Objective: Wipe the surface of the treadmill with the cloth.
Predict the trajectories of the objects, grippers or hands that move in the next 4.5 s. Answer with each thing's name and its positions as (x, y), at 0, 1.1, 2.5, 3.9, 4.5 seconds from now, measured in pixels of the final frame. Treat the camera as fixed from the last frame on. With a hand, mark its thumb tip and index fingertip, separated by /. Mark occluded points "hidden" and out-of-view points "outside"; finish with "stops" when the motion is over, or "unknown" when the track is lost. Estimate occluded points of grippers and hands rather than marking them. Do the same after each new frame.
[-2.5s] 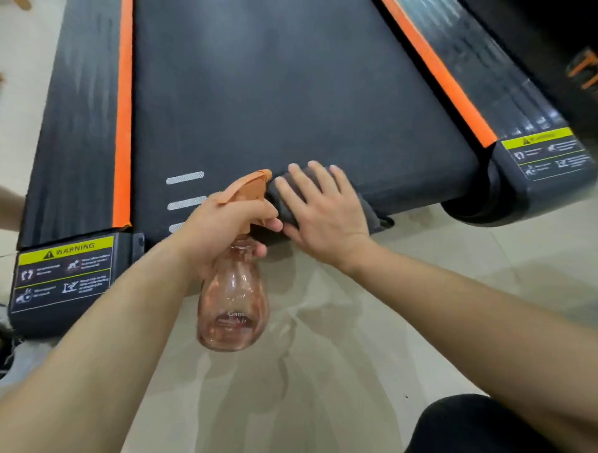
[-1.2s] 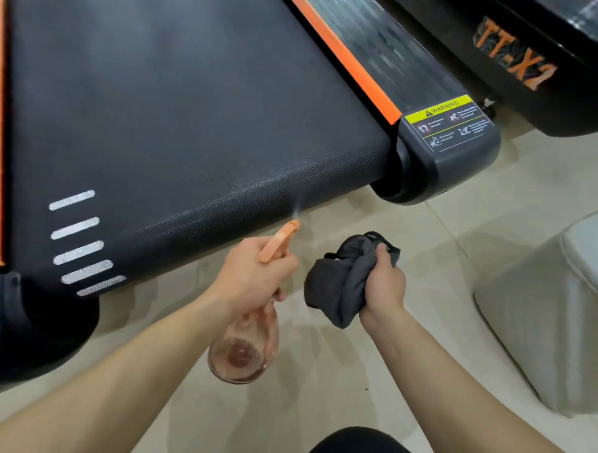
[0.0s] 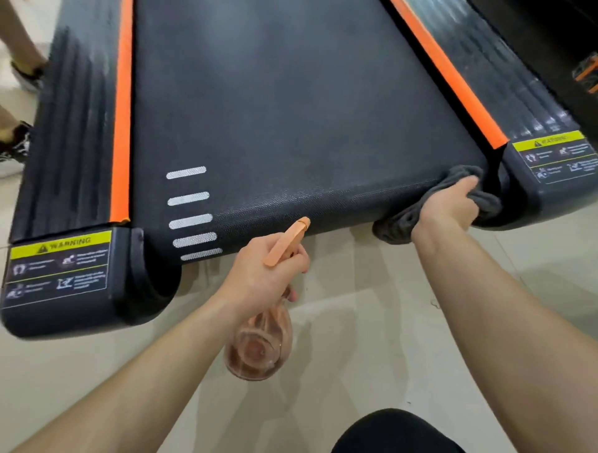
pink translucent spray bottle: (263, 322) (165, 393) (128, 392) (232, 278) (175, 259)
dark grey and green cloth: (435, 205) (215, 252) (295, 232) (433, 155) (295, 175)
left hand: (305, 263)/(302, 268) (198, 313)/(205, 309) (149, 311)/(162, 293) (244, 209)/(237, 187) (201, 182)/(197, 164)
right hand: (473, 180)/(452, 198) (213, 237)/(207, 257) (298, 209)/(308, 214) (362, 169)/(372, 145) (251, 227)/(241, 186)

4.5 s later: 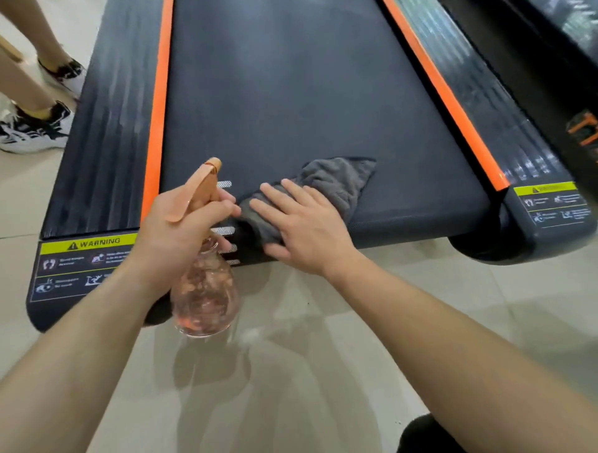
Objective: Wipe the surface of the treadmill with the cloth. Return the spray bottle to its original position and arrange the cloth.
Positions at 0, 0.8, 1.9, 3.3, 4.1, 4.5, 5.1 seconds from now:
pink translucent spray bottle: (206, 269) outside outside outside stops
dark grey and green cloth: (316, 198) outside outside hidden hidden hidden hidden
left hand: (240, 201)/(241, 186) outside/(560, 381) outside unknown
right hand: (271, 243)/(264, 203) outside outside unknown

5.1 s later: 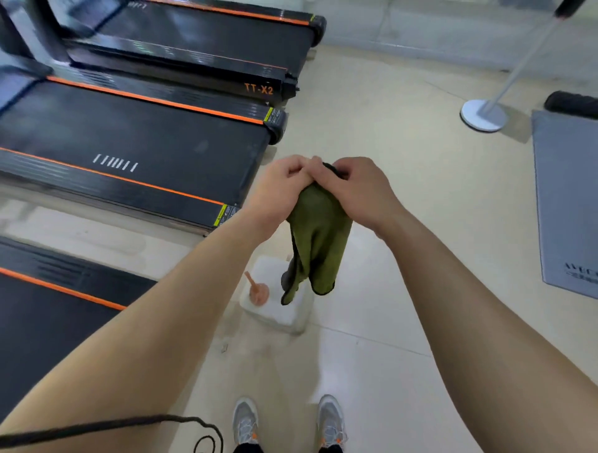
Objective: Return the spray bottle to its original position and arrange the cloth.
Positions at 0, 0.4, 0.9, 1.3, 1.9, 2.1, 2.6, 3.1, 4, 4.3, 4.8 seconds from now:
dark grey and green cloth: (318, 234) (326, 177) (289, 264) (323, 234) (288, 291) (282, 301) (307, 284) (348, 235) (352, 269) (311, 277) (298, 301)
left hand: (318, 162)/(323, 176) (301, 211)/(302, 219) (285, 221)/(287, 223) (248, 251)/(235, 268) (283, 237)/(288, 235) (279, 250)/(290, 246) (278, 255)/(282, 234) (294, 296)/(291, 284) (254, 250)/(235, 255) (245, 235)/(232, 232) (282, 257)/(286, 232)
right hand: (308, 163)/(339, 192) outside (294, 212)/(323, 232) (360, 125)/(357, 165) (317, 220)/(319, 233) (295, 246)/(279, 240) (318, 229)/(309, 230) (398, 110)/(390, 120) (455, 228)/(463, 235) (387, 242)/(391, 246) (303, 265)/(300, 252)

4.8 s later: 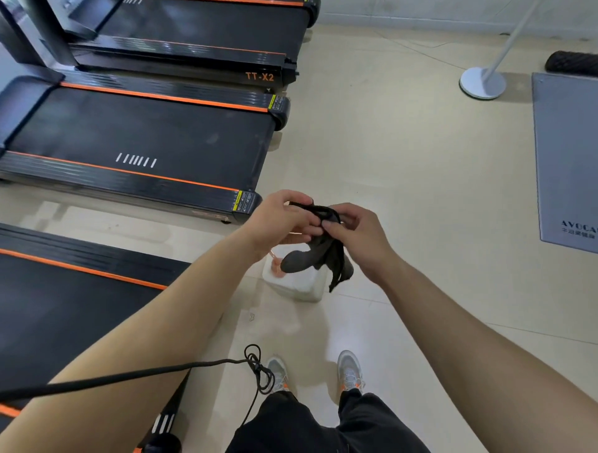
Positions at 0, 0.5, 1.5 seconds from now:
dark grey and green cloth: (322, 250) (325, 255) (304, 271)
left hand: (309, 221)/(310, 203) (307, 255)/(308, 233) (295, 289)/(296, 288)
right hand: (324, 225)/(321, 216) (334, 233)/(326, 235) (324, 289)/(319, 286)

